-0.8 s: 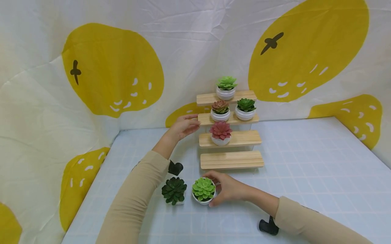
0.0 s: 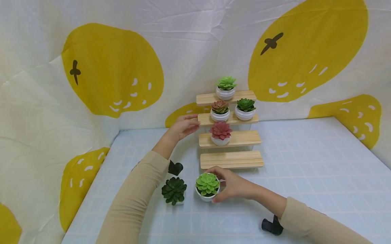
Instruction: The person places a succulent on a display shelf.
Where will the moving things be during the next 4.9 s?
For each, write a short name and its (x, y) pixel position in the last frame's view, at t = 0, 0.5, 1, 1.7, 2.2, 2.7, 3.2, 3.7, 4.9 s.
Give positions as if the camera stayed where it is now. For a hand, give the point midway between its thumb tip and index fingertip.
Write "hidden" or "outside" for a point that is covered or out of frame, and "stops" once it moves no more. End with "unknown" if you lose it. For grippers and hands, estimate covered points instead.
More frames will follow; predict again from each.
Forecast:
light green succulent in round white pot: (207, 186) (214, 180) (223, 172) (242, 146) (248, 131) stops
right hand: (208, 188) (214, 181) (224, 172) (243, 146) (249, 132) (248, 130) (254, 131) (257, 138) (230, 164)

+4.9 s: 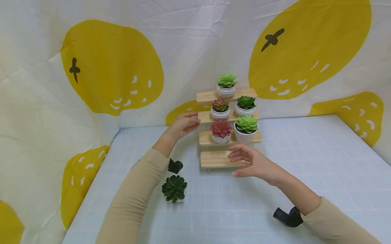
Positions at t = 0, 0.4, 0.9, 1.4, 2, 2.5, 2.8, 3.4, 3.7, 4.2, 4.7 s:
dark green succulent in small white pot: (174, 189) (174, 189) (174, 189) (174, 189) (175, 189) (176, 190) (180, 188) (192, 186) (200, 181) (213, 174) (225, 163)
right hand: (230, 162) (211, 171) (192, 183) (181, 192) (176, 193) (177, 196) (180, 194) (194, 191) (202, 186) (216, 179) (226, 168)

